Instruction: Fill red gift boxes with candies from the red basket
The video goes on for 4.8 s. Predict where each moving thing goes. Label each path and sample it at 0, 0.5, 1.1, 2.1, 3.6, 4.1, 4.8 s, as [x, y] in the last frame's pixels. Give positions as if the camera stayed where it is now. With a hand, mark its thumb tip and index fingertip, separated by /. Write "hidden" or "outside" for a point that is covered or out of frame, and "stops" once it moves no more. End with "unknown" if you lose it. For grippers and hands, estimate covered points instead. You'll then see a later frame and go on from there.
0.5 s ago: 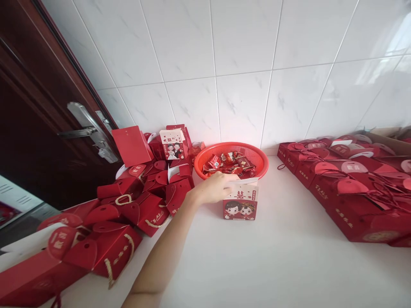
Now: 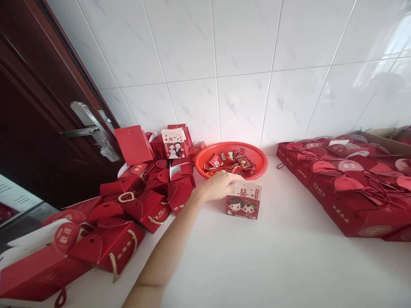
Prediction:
gift box with cartoon wedding couple: [243, 200] [252, 199] [253, 200] [257, 208] [265, 205] stops
left hand: [235, 184]/[245, 185] [242, 184]/[251, 178] [242, 186]/[250, 187] [249, 184]/[249, 182] [252, 180]/[250, 188] [252, 183]/[252, 191] [253, 186]/[244, 197]

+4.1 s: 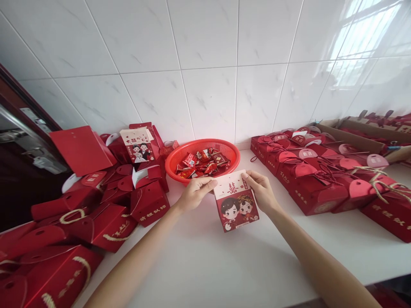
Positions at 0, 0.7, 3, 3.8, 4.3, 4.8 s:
gift box with cartoon wedding couple: [236, 202] [235, 199] [348, 140] stops
red gift box with white interior: [150, 200] [150, 200] [150, 200] [150, 204] [187, 216] [216, 211]
left hand: [219, 181]/[222, 189] [221, 184]/[214, 196] unknown
right hand: [242, 174]/[239, 179] [244, 172]/[242, 179] [339, 116]/[347, 108] outside [220, 217]/[211, 205] [225, 221]/[219, 215]

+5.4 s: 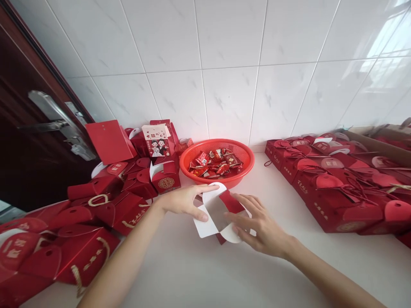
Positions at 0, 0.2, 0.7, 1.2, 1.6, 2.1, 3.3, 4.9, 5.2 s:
left hand: [209, 221]/[221, 187] [209, 222]/[220, 186] [210, 217]/[204, 196] [207, 198]/[206, 190] [208, 171]/[209, 166] [217, 184]/[228, 161] [203, 185]/[212, 162] [215, 186]/[223, 168] [217, 181]/[221, 177]
right hand: [235, 226]/[223, 215] [234, 222]/[236, 192] [234, 210]/[238, 186] [256, 192]/[249, 190] [245, 195]/[251, 209] [243, 197]/[249, 209] [242, 198]/[248, 211] stops

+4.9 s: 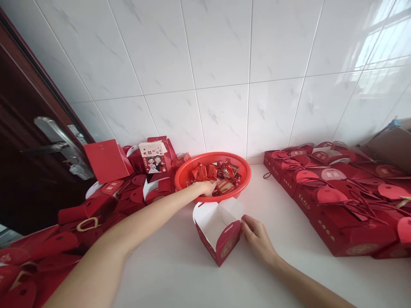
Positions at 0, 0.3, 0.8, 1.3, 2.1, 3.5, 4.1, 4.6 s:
left hand: [213, 202]/[221, 182] [215, 197]/[220, 193] [217, 179]/[216, 172] [227, 197]/[236, 192] [229, 197]/[235, 183] [214, 174]/[217, 164] [214, 175]/[215, 173] [226, 184]/[225, 181]

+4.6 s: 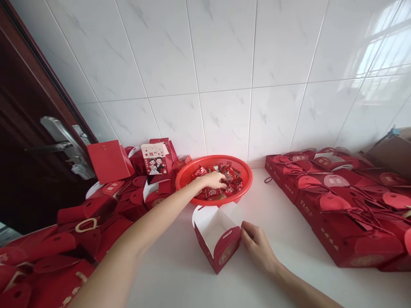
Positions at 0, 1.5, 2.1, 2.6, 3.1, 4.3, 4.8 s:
left hand: [226, 188]/[225, 184] [223, 175]/[221, 172] [209, 171]/[211, 169] [207, 164]/[209, 159] [216, 159]/[214, 158] [226, 163]/[223, 167] [224, 162]/[223, 165]
right hand: [239, 228]/[248, 237] [236, 170]/[239, 167] [228, 158]/[231, 161] [233, 164]/[233, 164] [229, 161]/[231, 163] [229, 162]/[231, 164] [224, 163]/[228, 166]

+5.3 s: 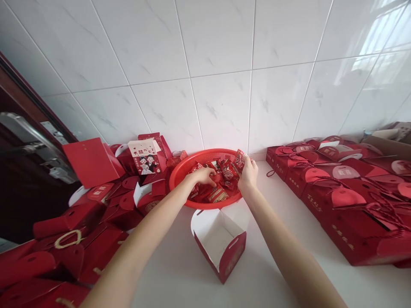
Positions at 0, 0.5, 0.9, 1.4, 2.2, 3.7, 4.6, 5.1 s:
left hand: [215, 188]/[214, 176] [216, 163]/[213, 166] [208, 177]/[205, 177] [208, 186]/[212, 187] [216, 162]/[216, 163] [201, 170]/[205, 175] [211, 175]/[209, 171] [229, 173]/[230, 172]

